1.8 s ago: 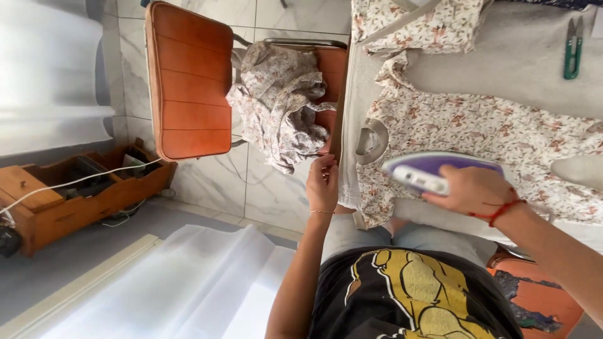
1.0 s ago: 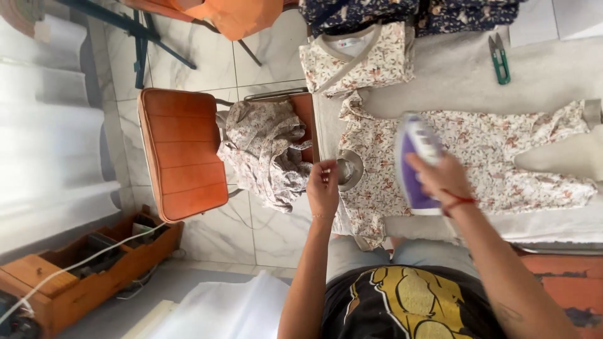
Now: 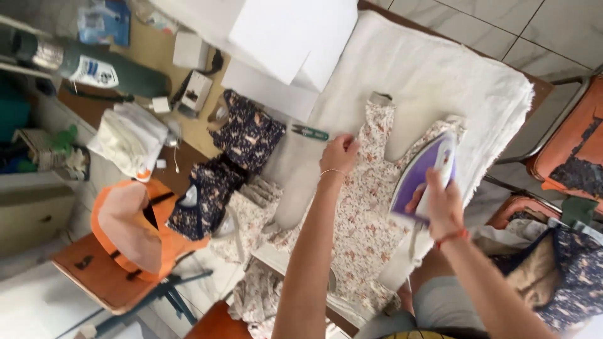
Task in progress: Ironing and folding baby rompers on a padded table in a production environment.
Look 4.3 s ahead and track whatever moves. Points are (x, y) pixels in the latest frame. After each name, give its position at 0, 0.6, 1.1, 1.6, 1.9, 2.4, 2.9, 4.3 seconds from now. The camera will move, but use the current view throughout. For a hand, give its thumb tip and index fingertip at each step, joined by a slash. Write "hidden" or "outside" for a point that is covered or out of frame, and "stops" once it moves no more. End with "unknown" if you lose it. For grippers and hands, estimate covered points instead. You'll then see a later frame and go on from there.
purple and white iron: (426, 181) (350, 205) (355, 188) (355, 187) (350, 192) (355, 173) (351, 179) (355, 249)
cream floral baby romper: (367, 212) (386, 198) (386, 203) (386, 202) (384, 200) (385, 200) (381, 199) (366, 199)
left hand: (359, 143)/(355, 139) (396, 109)/(390, 89) (396, 98)/(404, 93) (386, 114)/(379, 104) (394, 89)/(394, 92) (390, 109)/(393, 107) (407, 109)/(389, 100) (292, 289)/(288, 276)
right hand: (429, 175)/(421, 186) (340, 204)/(344, 214) (345, 184)/(347, 197) (347, 182)/(346, 190) (341, 189)/(340, 197) (348, 167)/(346, 174) (343, 175)/(341, 180) (344, 255)/(334, 239)

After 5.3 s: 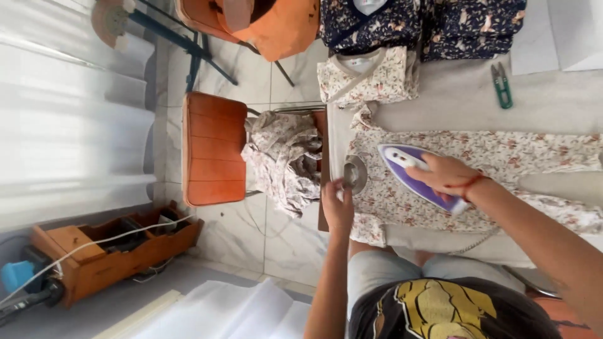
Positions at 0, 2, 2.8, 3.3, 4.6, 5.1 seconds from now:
purple and white iron: (422, 177) hidden outside stops
cream floral baby romper: (462, 174) (472, 138) (448, 197) (445, 192) (453, 184) (448, 188)
left hand: (347, 185)/(342, 177) (349, 205)/(348, 207) (374, 250)/(363, 250) (367, 212)/(362, 217) (390, 222)/(395, 219) (380, 230)/(396, 222)
right hand: (411, 170)/(427, 173) outside (581, 247)/(572, 245) (565, 222)/(580, 227) (408, 197)/(406, 202) (434, 234)/(413, 224)

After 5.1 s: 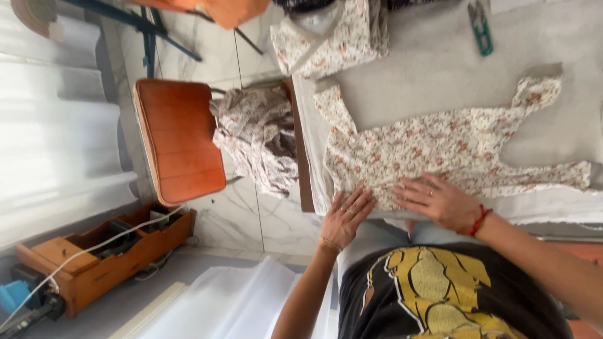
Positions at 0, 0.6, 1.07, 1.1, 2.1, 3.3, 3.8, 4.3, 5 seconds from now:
cream floral baby romper: (429, 155) (435, 158) (435, 156) (434, 155) (441, 168) (468, 163) (454, 165) (434, 171) (414, 175)
left hand: (362, 211)/(378, 200) (346, 124)/(328, 122) (336, 113)/(324, 126) (337, 113)/(322, 128) (337, 186)/(348, 178) (448, 147)/(452, 142) (567, 135)/(569, 108) (407, 146)/(429, 148) (355, 182)/(326, 179)
right hand: (418, 206)/(395, 200) (537, 110)/(546, 113) (577, 99)/(562, 98) (574, 100)/(562, 97) (563, 149)/(558, 149) (545, 182)/(549, 191) (589, 167)/outside (418, 211)/(419, 189) (401, 197)/(402, 167)

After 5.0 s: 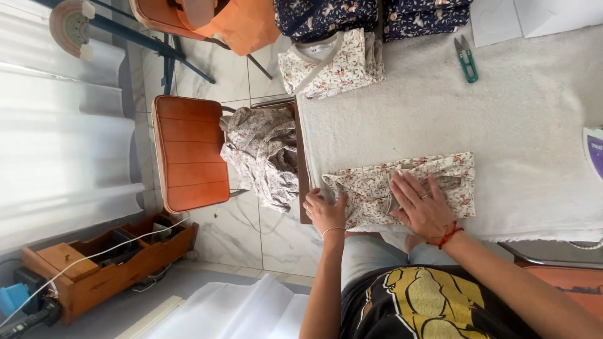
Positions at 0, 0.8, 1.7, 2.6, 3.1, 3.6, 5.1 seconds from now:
cream floral baby romper: (400, 191) (429, 184) (434, 191) (446, 184) (444, 190) (445, 184) outside
left hand: (348, 198)/(320, 194) (448, 215)/(464, 190) (407, 184)/(397, 184) (422, 157)/(415, 148) (422, 161)/(422, 160) (427, 149)/(428, 145) (357, 142)/(366, 142)
right hand: (388, 210)/(388, 182) (458, 204)/(466, 181) (431, 220)/(436, 224) (428, 213)/(438, 230) (431, 226)/(436, 225) (476, 181)/(485, 185) (465, 39)/(480, 37)

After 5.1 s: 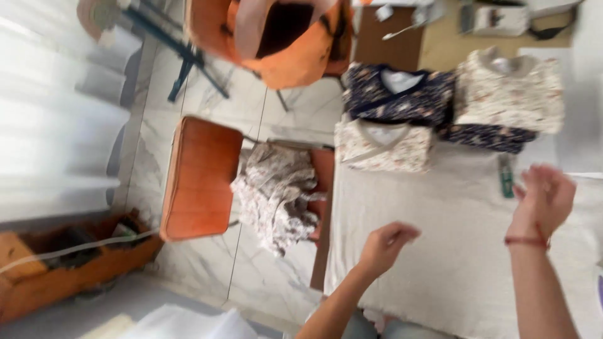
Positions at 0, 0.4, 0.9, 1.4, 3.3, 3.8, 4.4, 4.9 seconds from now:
purple and white iron: hidden hidden hidden hidden hidden (489, 304) (467, 270) (377, 238)
cream floral baby romper: hidden (279, 196) (280, 201) (252, 239) (459, 273) (438, 268) (431, 270) (439, 265)
left hand: (410, 233)/(417, 234) (268, 243)/(271, 239) (275, 218)/(263, 216) (243, 269)/(247, 254) (358, 249)/(352, 241) (374, 238)/(379, 242) (338, 230)/(342, 223) (313, 223)/(306, 224)
right hand: (533, 169)/(547, 171) (314, 267)/(310, 267) (279, 270)/(276, 271) (269, 268)/(261, 246) unknown

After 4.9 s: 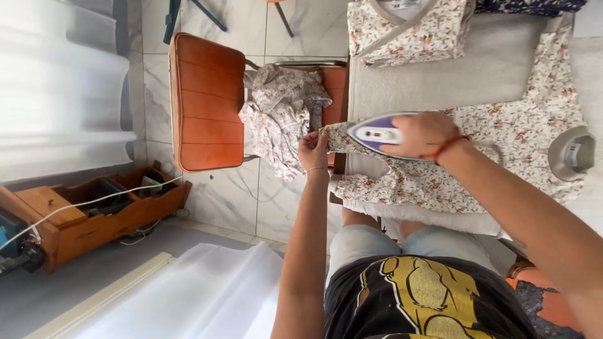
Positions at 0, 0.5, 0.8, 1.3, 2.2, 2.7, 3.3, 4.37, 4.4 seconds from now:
purple and white iron: (396, 137) (504, 158) (484, 185) (465, 190) (379, 199) (522, 171) (493, 164) (506, 187) (511, 185)
cream floral baby romper: (466, 155) (441, 154) (442, 150) (439, 148) (457, 156) (442, 157) (436, 159) (451, 153) (450, 150)
left hand: (325, 132)/(318, 135) (315, 171)/(316, 177) (331, 192)/(327, 197) (326, 190)/(322, 196) (325, 214)/(326, 201) (328, 214)/(331, 193) (326, 213)/(327, 195) (329, 207)/(328, 193) (329, 207)/(328, 193)
right hand: (379, 149)/(397, 134) (494, 152)/(521, 158) (475, 210)/(493, 192) (460, 213)/(475, 195) (362, 224)/(380, 207) (525, 159)/(533, 178) (494, 149)/(494, 160) (525, 181)/(505, 185) (525, 180)/(506, 185)

